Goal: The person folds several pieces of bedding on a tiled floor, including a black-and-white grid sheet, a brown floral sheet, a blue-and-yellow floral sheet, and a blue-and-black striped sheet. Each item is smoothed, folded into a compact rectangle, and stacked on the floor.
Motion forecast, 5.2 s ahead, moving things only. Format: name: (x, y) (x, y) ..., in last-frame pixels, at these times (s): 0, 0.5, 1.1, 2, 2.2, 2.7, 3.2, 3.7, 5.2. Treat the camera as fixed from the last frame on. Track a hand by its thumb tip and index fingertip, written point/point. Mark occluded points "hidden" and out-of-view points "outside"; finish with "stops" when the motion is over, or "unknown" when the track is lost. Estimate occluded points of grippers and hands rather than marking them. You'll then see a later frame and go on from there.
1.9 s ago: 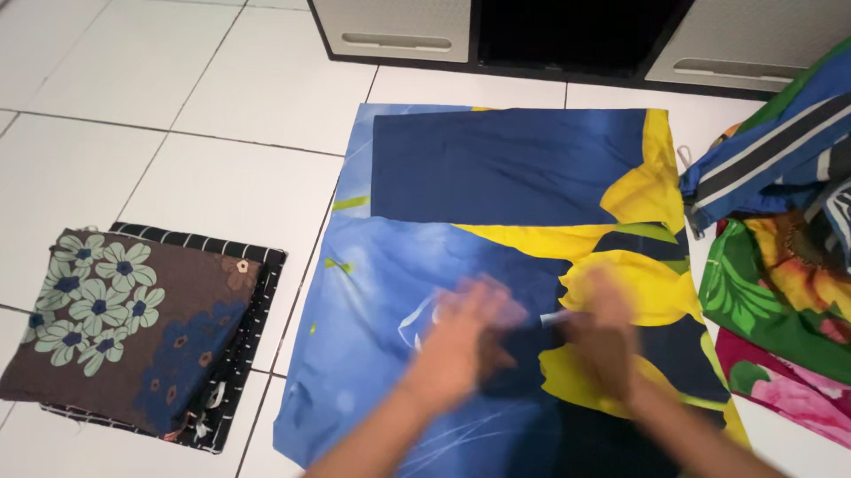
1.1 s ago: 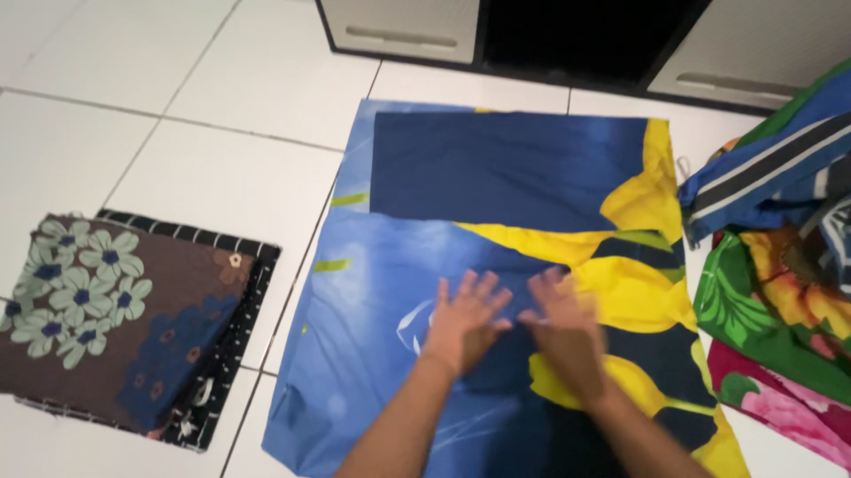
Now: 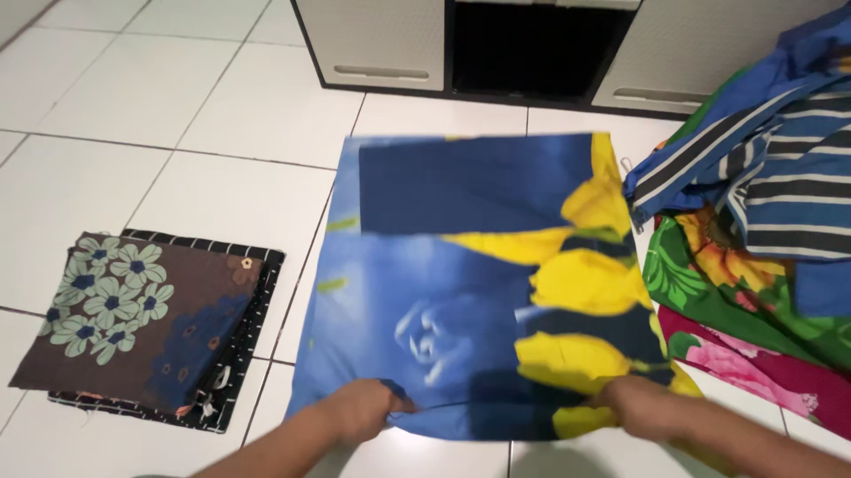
blue-and-yellow floral sheet: (481, 292) (510, 357) (492, 325) (482, 317) (482, 317) (476, 318) (490, 302) (488, 302) (485, 312)
left hand: (390, 421)/(418, 412) (356, 335)/(364, 337) (334, 245)/(339, 236) (409, 259)/(389, 232) (400, 261)/(383, 238) (652, 350)/(647, 314) (638, 348)/(627, 305) (623, 345)/(617, 312) (381, 250)/(383, 225)
right hand: (624, 419)/(588, 400) (636, 328)/(624, 322) (618, 238)/(614, 224) (564, 245)/(575, 217) (597, 253)/(606, 235) (657, 350)/(669, 363) (676, 370)/(680, 365) (693, 395)/(673, 383) (622, 270)/(624, 249)

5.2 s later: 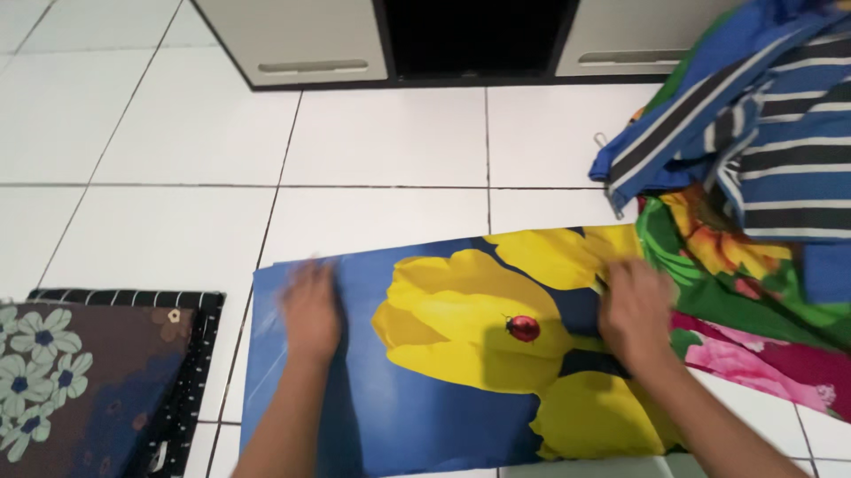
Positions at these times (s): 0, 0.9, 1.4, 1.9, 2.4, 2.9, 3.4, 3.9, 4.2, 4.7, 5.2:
blue-and-yellow floral sheet: (459, 352) (524, 233) (486, 304) (490, 306) (498, 304) (550, 349) (517, 347) (504, 360) (513, 345) (513, 345) (506, 347)
left hand: (330, 292)/(330, 261) (299, 185)/(312, 173) (421, 321)/(416, 283) (502, 328)/(490, 288) (528, 312)/(513, 270) (576, 382)/(568, 353) (420, 374)/(417, 363) (387, 366)/(347, 359) (543, 407)/(518, 356) (484, 332)/(464, 296) (388, 307)/(386, 306)
right hand: (610, 289)/(611, 263) (662, 263)/(617, 226) (526, 445)/(504, 396) (606, 373)/(681, 369) (641, 368)/(636, 362) (599, 312)/(627, 321) (472, 318)/(482, 282) (543, 283)/(558, 256) (531, 372)/(514, 325) (473, 323)/(459, 282) (518, 246)/(540, 227)

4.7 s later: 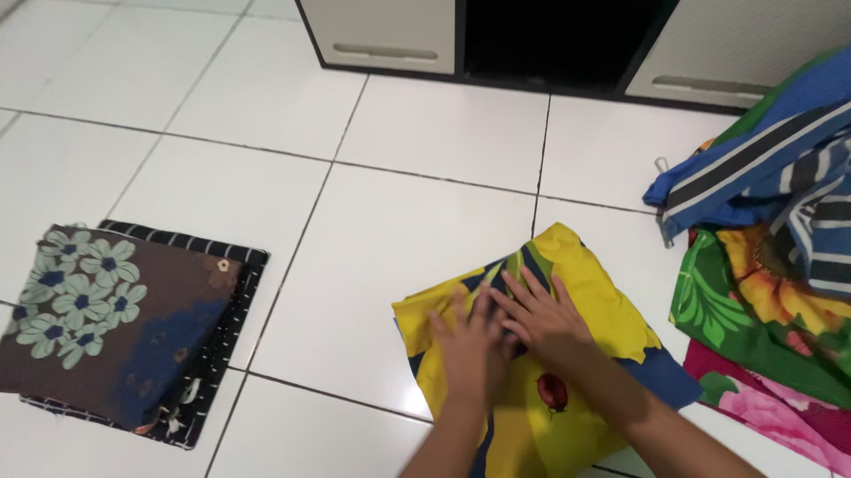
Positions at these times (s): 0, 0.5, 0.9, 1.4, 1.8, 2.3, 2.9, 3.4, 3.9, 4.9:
blue-and-yellow floral sheet: (539, 352) (530, 354) (519, 351) (527, 347) (530, 351) (502, 337) (259, 285) (138, 264) (171, 282) (164, 279)
left hand: (512, 335)/(498, 296) (421, 292)/(418, 291) (398, 280)/(400, 289) (455, 299)/(417, 270) (439, 359)/(395, 332) (413, 341)/(393, 324) (139, 278)/(147, 249) outside (17, 261)/(7, 236) (144, 238)/(115, 196)
right hand: (502, 323)/(495, 281) (562, 255)/(587, 240) (573, 232)/(579, 242) (524, 258)/(523, 230) (573, 316)/(617, 272) (563, 327)/(567, 311) (302, 281)/(316, 261) (159, 277)/(183, 261) (179, 307)/(221, 290) (241, 241)/(262, 193)

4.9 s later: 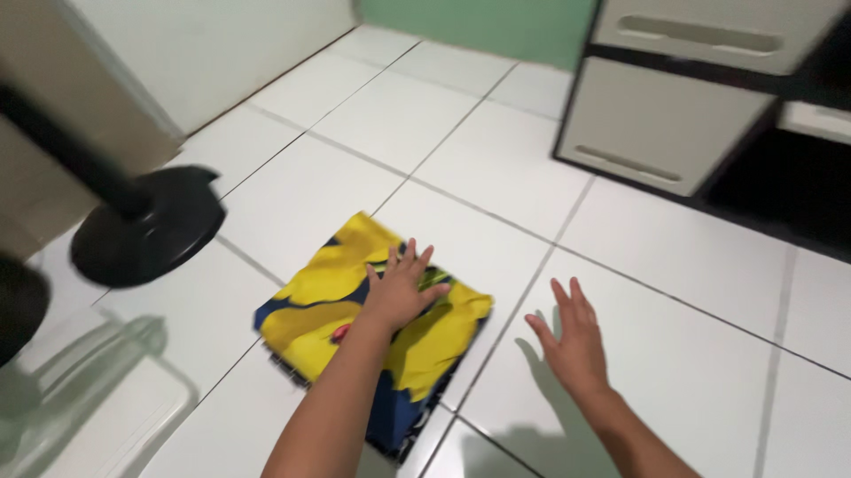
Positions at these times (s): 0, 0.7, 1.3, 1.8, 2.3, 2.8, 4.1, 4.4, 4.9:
blue-and-black striped sheet: outside outside outside outside outside (829, 433) (677, 448) (704, 470) outside
left hand: (448, 290)/(428, 247) outside outside outside outside (678, 314)/(665, 309) outside/(724, 456) outside outside
right hand: (528, 319)/(555, 283) outside outside outside outside outside outside outside outside

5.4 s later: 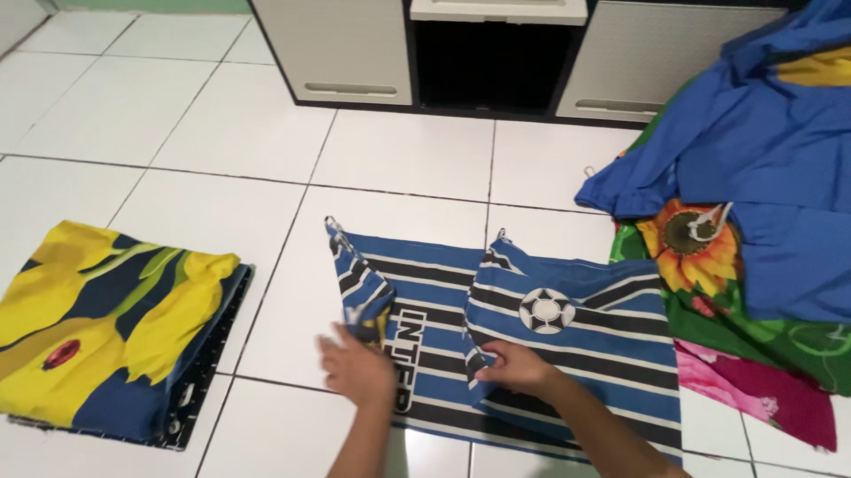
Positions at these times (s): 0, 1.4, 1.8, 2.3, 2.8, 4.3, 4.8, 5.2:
blue-and-black striped sheet: (512, 345) (465, 335) (441, 312) (417, 320) (430, 319) (439, 321) (270, 205) (402, 290)
left hand: (372, 344)/(330, 323) (407, 278)/(406, 249) (323, 313)/(310, 289) (285, 320)/(285, 306) (304, 321)/(287, 308) (330, 337)/(336, 336) (142, 221)/(120, 208) (415, 374)/(412, 360)
right hand: (479, 377)/(484, 350) (532, 312)/(533, 303) (403, 351)/(405, 314) (401, 351)/(406, 311) (460, 330)/(468, 297) (440, 228)/(445, 226) (392, 86)/(392, 78) (500, 234)/(494, 218)

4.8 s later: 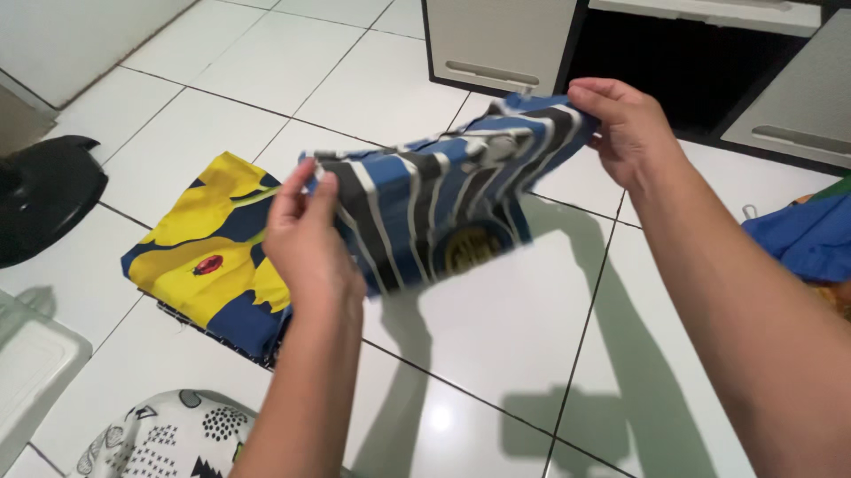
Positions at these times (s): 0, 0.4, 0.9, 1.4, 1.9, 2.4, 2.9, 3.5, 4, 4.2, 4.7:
blue-and-black striped sheet: (445, 193) (513, 300) (582, 372) (594, 373) (633, 392) (637, 393) (637, 387) (625, 381) stops
left hand: (330, 182)/(312, 166) (514, 391)/(513, 376) outside/(632, 462) (496, 340)/(489, 326) (640, 411)/(647, 373) (614, 375)/(596, 355) (565, 361)/(549, 366) (549, 364)/(541, 366) (612, 318)/(597, 287) (607, 324)/(586, 293) (641, 306)/(644, 278)
right hand: (577, 96)/(577, 87) (629, 272)/(624, 252) (735, 346)/(736, 317) (647, 340)/(662, 310) (677, 330)/(654, 350) (654, 345)/(657, 336) (645, 338)/(655, 349) (638, 323)/(649, 322) (678, 336)/(697, 316) (680, 336)/(703, 321) (642, 309)/(658, 285)

